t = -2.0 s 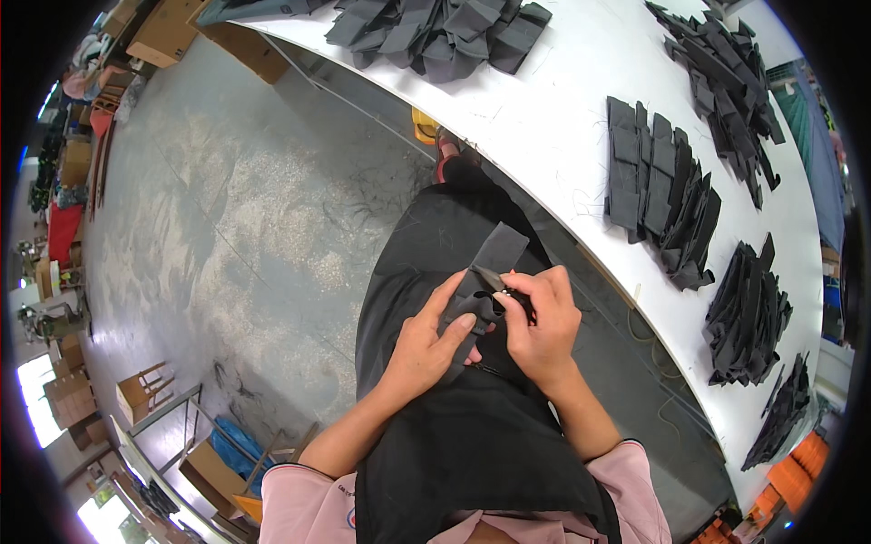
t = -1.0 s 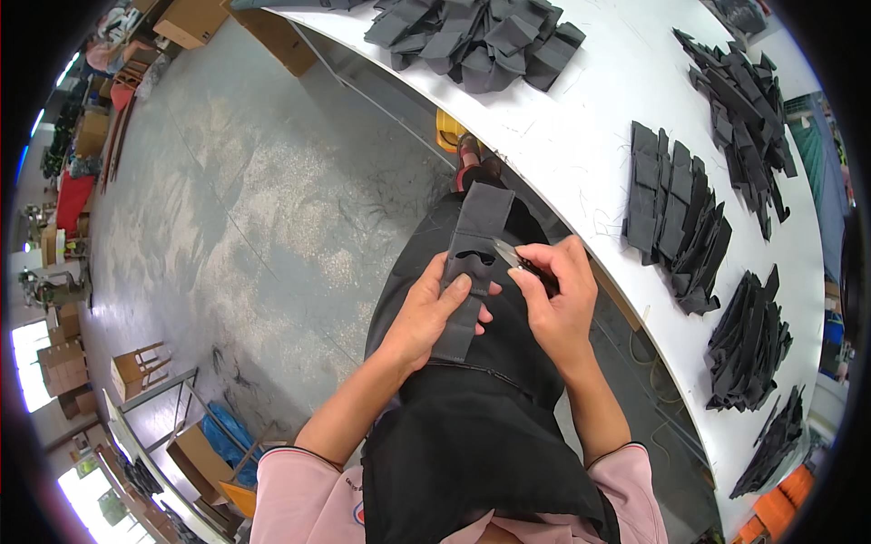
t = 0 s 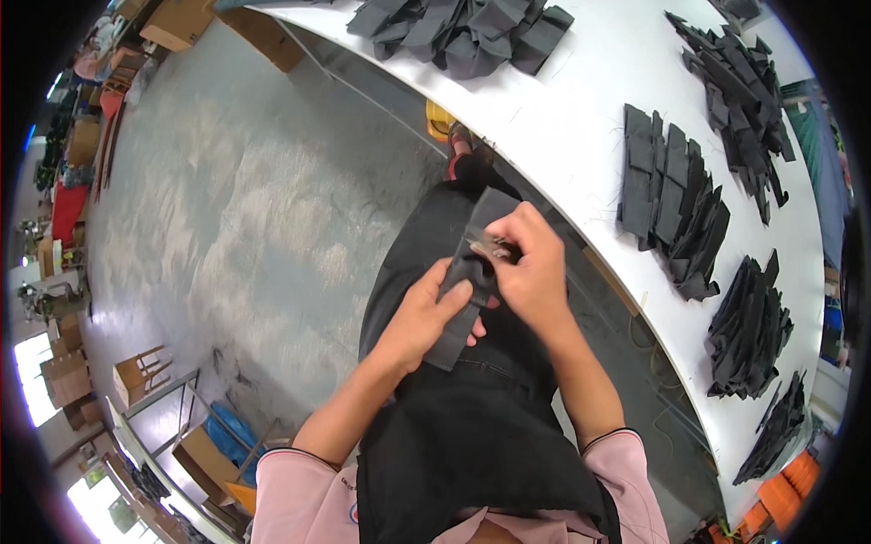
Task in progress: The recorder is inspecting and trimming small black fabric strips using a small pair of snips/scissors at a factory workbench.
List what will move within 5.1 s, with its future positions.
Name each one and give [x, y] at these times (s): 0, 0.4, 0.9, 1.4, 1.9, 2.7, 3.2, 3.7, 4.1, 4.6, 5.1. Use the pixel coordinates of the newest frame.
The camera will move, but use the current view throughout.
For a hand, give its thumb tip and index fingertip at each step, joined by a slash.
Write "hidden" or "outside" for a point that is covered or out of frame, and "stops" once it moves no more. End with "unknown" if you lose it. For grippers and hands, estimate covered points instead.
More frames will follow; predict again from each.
small black thread snips with orange cord: [495, 250] [495, 321] [478, 328] [462, 330] [479, 335] [487, 309] [490, 322] [475, 312] [464, 312] [484, 305] [475, 315]
black stitched fabric strip: [468, 279] [428, 228] [441, 230] [446, 234] [439, 232] [443, 241] [440, 241] [444, 240] [444, 237] [433, 232] [441, 234]
left hand: [472, 281]/[476, 267] [419, 214]/[434, 216] [426, 215]/[446, 214] [431, 220]/[451, 222] [438, 223]/[453, 219] [438, 224]/[446, 216] [438, 225]/[446, 217] [438, 225]/[448, 217] [436, 222]/[449, 218] [430, 229]/[424, 204] [439, 234]/[426, 207]
right hand: [483, 246]/[492, 240] [482, 333]/[494, 310] [474, 333]/[478, 318] [461, 336]/[463, 319] [475, 331]/[472, 317] [483, 318]/[486, 298] [482, 327]/[488, 308] [473, 322]/[483, 300] [464, 319]/[469, 306] [458, 304]/[466, 303] [468, 307]/[474, 296]

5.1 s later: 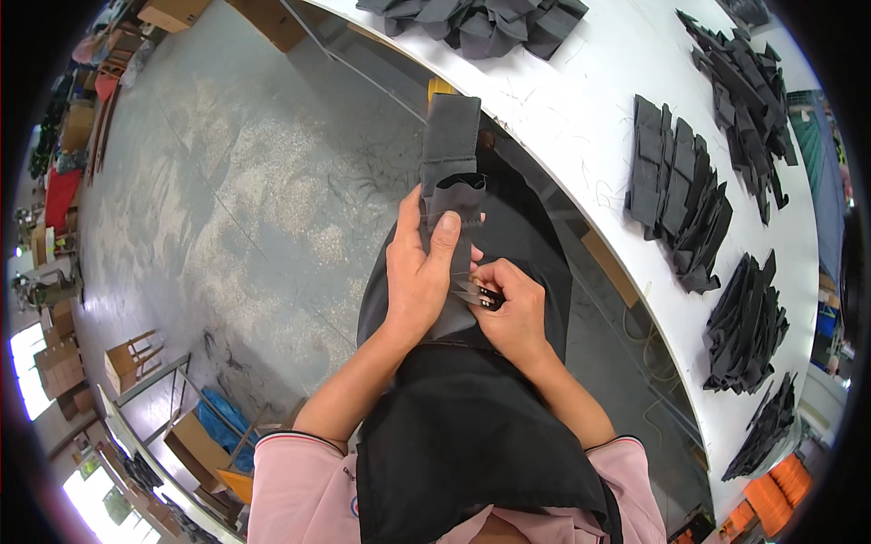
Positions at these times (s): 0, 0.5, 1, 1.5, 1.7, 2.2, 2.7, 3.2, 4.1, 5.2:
small black thread snips with orange cord: [483, 296] [528, 278] [548, 252] [554, 221] [505, 282] [545, 208] [537, 280] [542, 282] [526, 278] [525, 267]
black stitched fabric strip: [453, 211] [432, 215] [466, 227] [479, 247] [479, 252] [489, 270] [460, 280] [462, 279] [464, 280] [476, 258]
left hand: [453, 210]/[438, 184] [413, 206]/[438, 206] [459, 225]/[470, 221] [481, 266]/[468, 207] [478, 275]/[459, 206] [491, 302]/[479, 291] [478, 273]/[475, 249] [479, 281]/[477, 254] [484, 288]/[486, 254] [450, 236]/[450, 232]
right hand: [475, 289]/[483, 277] [522, 292]/[522, 311] [520, 247]/[514, 236] [528, 217]/[528, 210] [505, 276]/[501, 246] [521, 212]/[523, 222] [521, 289]/[537, 262] [530, 291]/[539, 269] [516, 287]/[525, 263] [493, 270]/[505, 274]

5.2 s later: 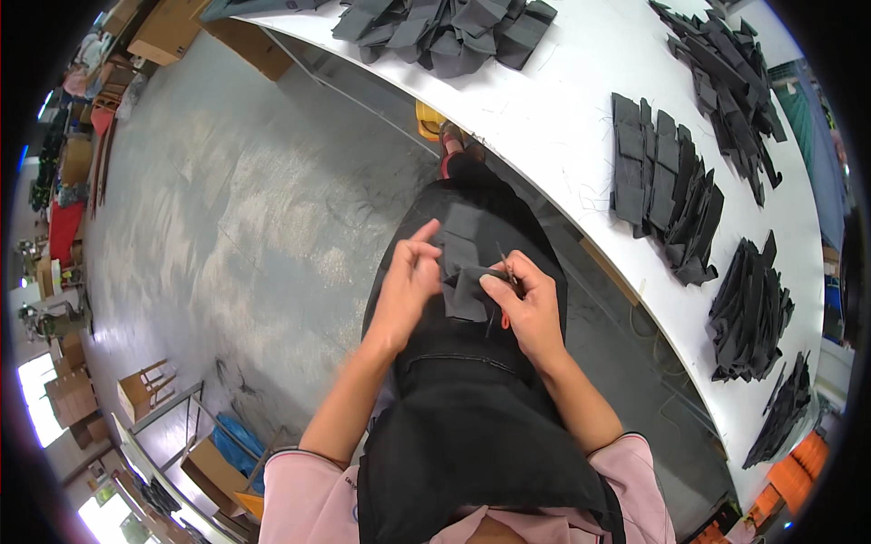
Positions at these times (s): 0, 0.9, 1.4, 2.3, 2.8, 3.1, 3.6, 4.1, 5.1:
small black thread snips with orange cord: [512, 277] [518, 283] [498, 280] [516, 265] [523, 313] [503, 309] [519, 322] [508, 317] [500, 323]
black stitched fabric strip: [463, 272] [467, 274] [460, 270] [467, 296] [461, 306] [464, 310] [456, 293] [461, 298] [464, 299]
left hand: [435, 253]/[437, 249] [465, 277]/[452, 286] [470, 283]/[451, 285] [470, 279]/[481, 278] [455, 269]/[467, 280] [459, 272]/[455, 297] [445, 255]/[448, 279] [453, 260]/[443, 289] unknown
right hand: [480, 283]/[493, 285] [513, 287]/[523, 270] [496, 284]/[504, 264] [491, 253]/[493, 259] [496, 320]/[508, 285] [486, 314]/[500, 306] [508, 332]/[517, 312] [508, 322]/[514, 306] [496, 327]/[505, 312]

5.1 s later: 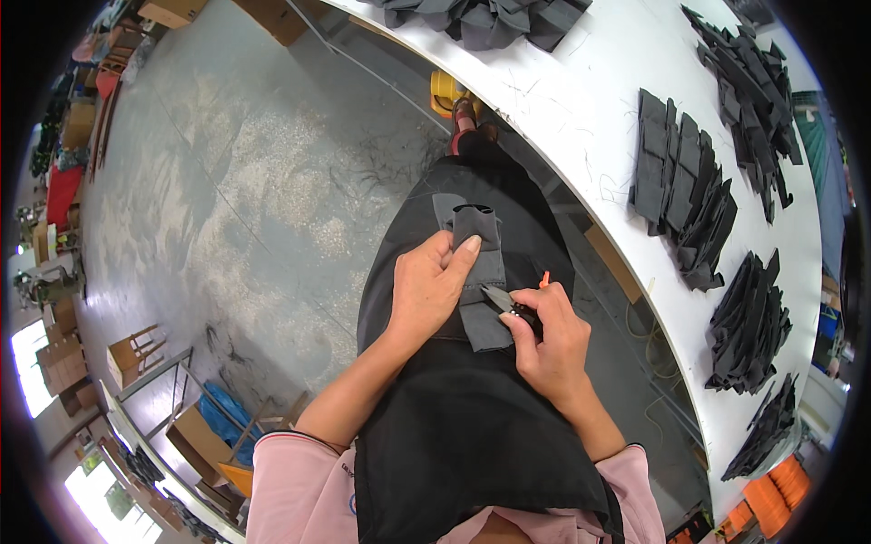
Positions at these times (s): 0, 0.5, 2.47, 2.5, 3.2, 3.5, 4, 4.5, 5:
small black thread snips with orange cord: [512, 307] [524, 305] [529, 293] [528, 295] [649, 191] [625, 188] [622, 238] [617, 216] [595, 220]
black stitched fabric strip: [475, 279] [476, 280] [479, 276] [481, 274] [580, 6] stops
black stitched fabric strip: [649, 154] [649, 154] [649, 154] [649, 154] [649, 154] [644, 139] [622, 163] [607, 168] [576, 210]
right hand: [507, 311]/[518, 297] [521, 309]/[533, 295] [527, 306]/[527, 295] [528, 304]/[527, 294] [633, 189]/[652, 184] [622, 190]/[648, 182] [611, 232]/[614, 227] [607, 218]/[611, 210] [567, 215]/[584, 215]

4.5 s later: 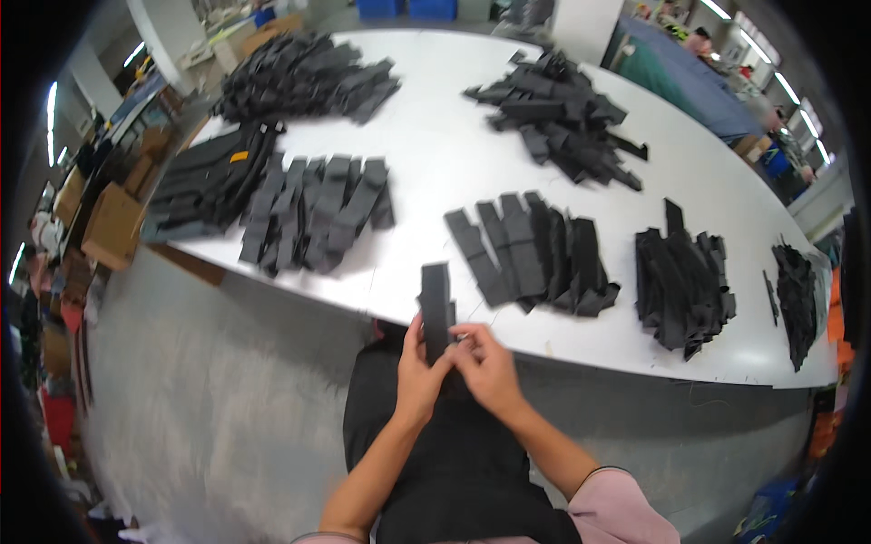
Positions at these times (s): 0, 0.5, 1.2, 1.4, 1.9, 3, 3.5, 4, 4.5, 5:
small black thread snips with orange cord: [460, 337] [461, 344] [442, 351] [454, 360] [456, 380] [419, 422] [420, 426] [425, 426] [421, 430] [419, 438]
black stitched fabric strip: [435, 310] [445, 346] [429, 340] [434, 357] [427, 394] [404, 444] [406, 443] [405, 444] [403, 445] [391, 456]
left hand: [454, 351]/[427, 313] [447, 373]/[439, 339] [436, 368]/[419, 344] [416, 369]/[418, 350] [403, 374]/[413, 380] [378, 395]/[405, 417] [382, 397]/[407, 417] [380, 400]/[400, 420] [379, 402]/[397, 421] [373, 403]/[401, 426]
right hand: [451, 345]/[454, 336] [436, 356]/[453, 345] [439, 360]/[446, 344] [457, 367]/[452, 344] [442, 400]/[435, 379] [427, 429]/[417, 413] [429, 432]/[418, 417] [432, 431]/[424, 418] [428, 432]/[422, 419] [429, 444]/[420, 431]

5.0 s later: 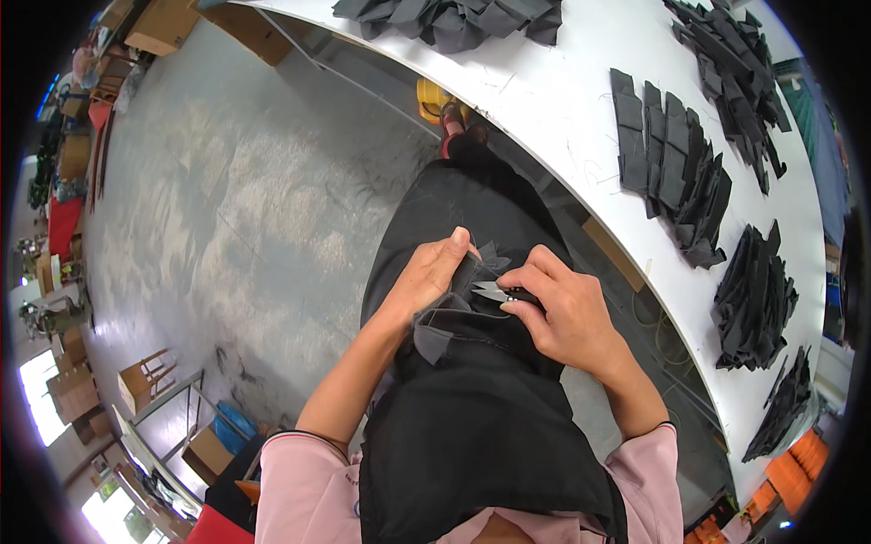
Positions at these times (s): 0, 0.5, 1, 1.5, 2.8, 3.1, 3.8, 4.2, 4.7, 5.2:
small black thread snips with orange cord: [504, 294] [492, 304] [494, 303] [489, 301] [515, 292] [509, 286] [509, 283] [505, 282] [513, 276] [472, 241]
black stitched fabric strip: [453, 302] [450, 312] [448, 316] [448, 318] [462, 237] [463, 237] [461, 236] [461, 244] [462, 242] [422, 225]
left hand: [465, 223]/[475, 266] [468, 233]/[478, 277] [465, 235]/[475, 283] [472, 241]/[477, 293] [472, 279]/[453, 233] [476, 278]/[453, 231] [474, 280]/[458, 233] [472, 290]/[461, 239] [471, 286]/[459, 237] [438, 220]/[447, 204]
right hand: [510, 307]/[512, 286] [504, 315]/[502, 298] [507, 314]/[506, 298] [499, 309]/[502, 295] [517, 307]/[520, 275] [516, 299]/[516, 275] [512, 297]/[516, 276] [509, 295]/[512, 273] [511, 290]/[511, 282] [461, 254]/[470, 230]

